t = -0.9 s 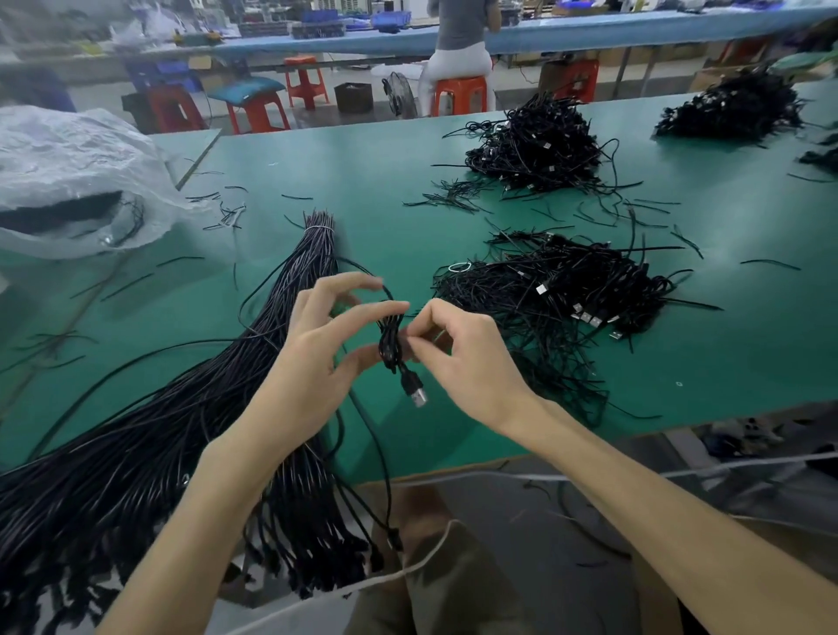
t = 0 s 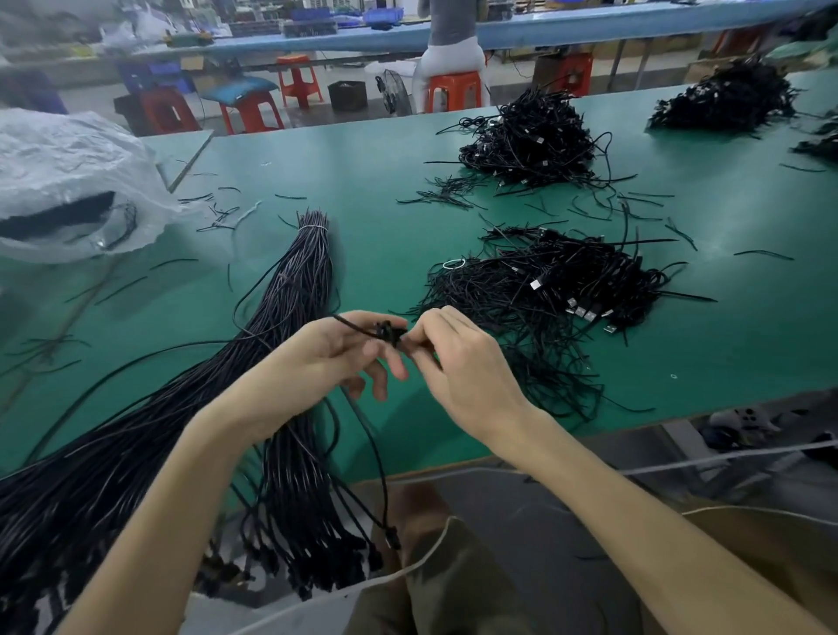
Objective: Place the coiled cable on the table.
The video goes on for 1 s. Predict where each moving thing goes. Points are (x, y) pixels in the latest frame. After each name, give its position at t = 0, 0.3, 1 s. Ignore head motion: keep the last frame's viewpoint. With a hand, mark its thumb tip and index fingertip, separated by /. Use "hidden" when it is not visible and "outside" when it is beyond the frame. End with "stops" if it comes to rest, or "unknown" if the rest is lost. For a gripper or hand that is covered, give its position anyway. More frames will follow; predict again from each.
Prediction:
coiled black USB cable: (388, 334) (382, 335) (413, 342)
left hand: (382, 346)/(404, 335) (393, 317)/(367, 350) (420, 312)/(405, 346)
right hand: (413, 341)/(422, 346) (402, 338)/(412, 348) (433, 334)/(434, 333)

